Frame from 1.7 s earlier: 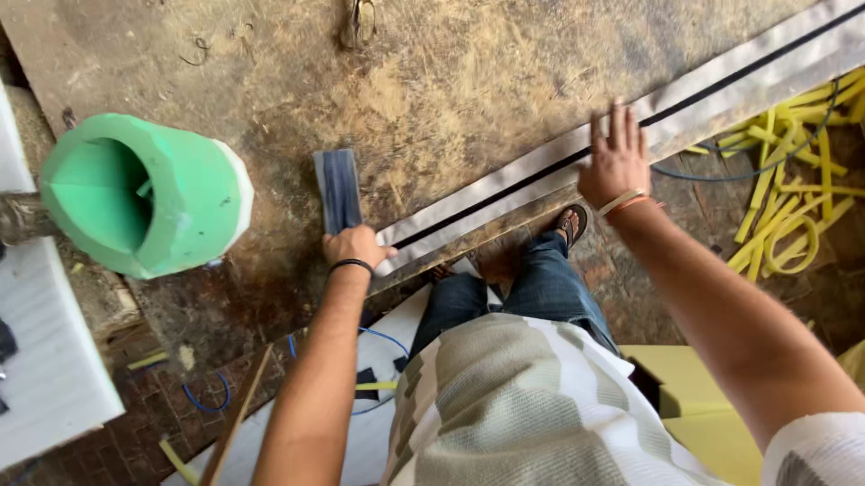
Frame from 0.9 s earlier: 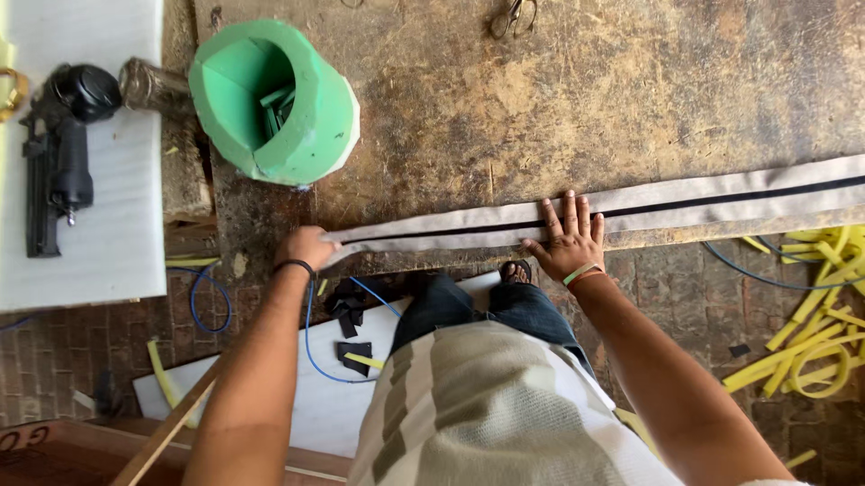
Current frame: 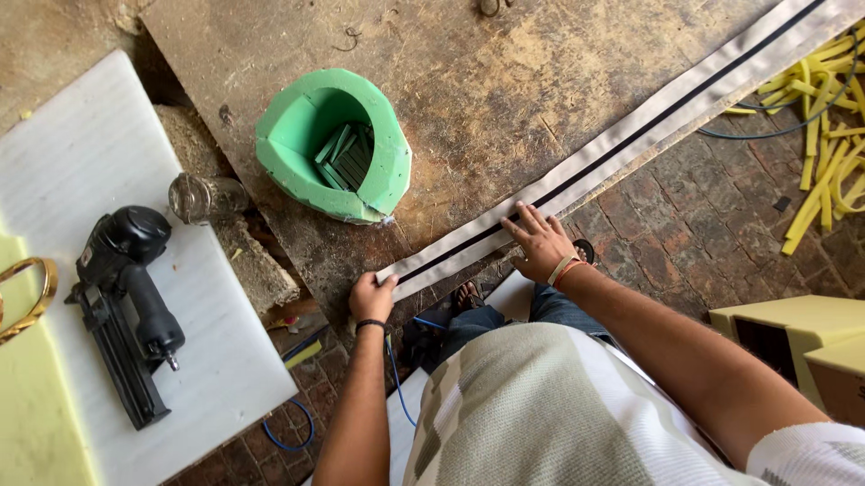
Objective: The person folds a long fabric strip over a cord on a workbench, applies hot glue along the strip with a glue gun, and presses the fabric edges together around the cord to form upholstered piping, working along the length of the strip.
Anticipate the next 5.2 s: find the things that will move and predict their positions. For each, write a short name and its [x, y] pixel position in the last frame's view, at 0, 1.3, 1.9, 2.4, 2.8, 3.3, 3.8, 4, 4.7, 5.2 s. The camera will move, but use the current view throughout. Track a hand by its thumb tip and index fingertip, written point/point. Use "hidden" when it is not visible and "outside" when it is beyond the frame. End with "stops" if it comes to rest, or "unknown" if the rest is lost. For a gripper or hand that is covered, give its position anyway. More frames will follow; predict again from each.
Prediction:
long grey fabric piping strip with dark backing: [629, 140] [820, 21] [789, 43] outside outside outside outside outside outside outside
left hand: [400, 268]/[389, 270] [735, 129]/[725, 76] [814, 34]/[790, 26] outside outside outside outside outside outside [787, 42]/[760, 47]
right hand: [509, 261]/[493, 211] [762, 93]/[752, 89] outside outside outside outside outside outside outside outside

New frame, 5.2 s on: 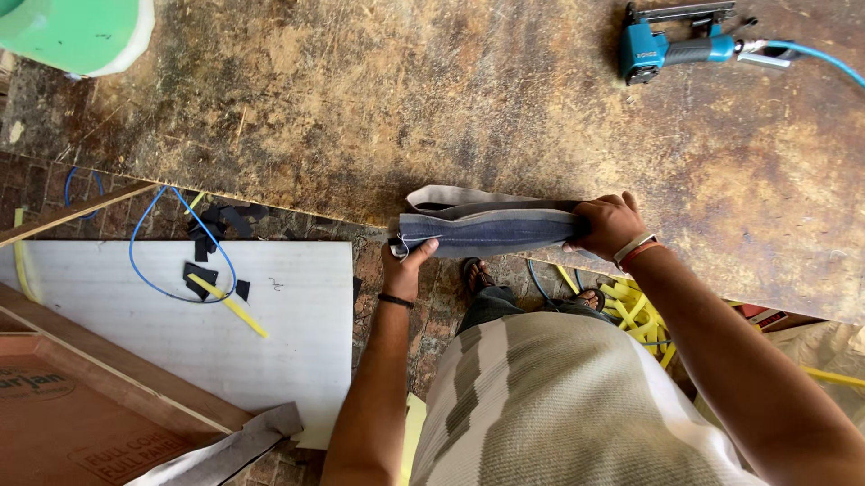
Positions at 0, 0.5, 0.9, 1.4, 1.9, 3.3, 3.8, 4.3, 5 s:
long grey fabric piping strip with dark backing: [493, 227] [497, 215] [486, 215] [346, 292] outside outside outside outside outside
wooden panel upholstered in grey fabric: [108, 412] [108, 412] [108, 412] [108, 412] [108, 412] [108, 412] [108, 412] [108, 412] outside
left hand: [433, 240]/[427, 228] [426, 206]/[415, 207] [395, 226]/[374, 218] [317, 346]/[299, 352] outside outside outside outside outside
right hand: [560, 251]/[566, 216] [566, 237]/[584, 199] [553, 205]/[565, 177] [364, 263]/[347, 238] outside outside outside outside outside

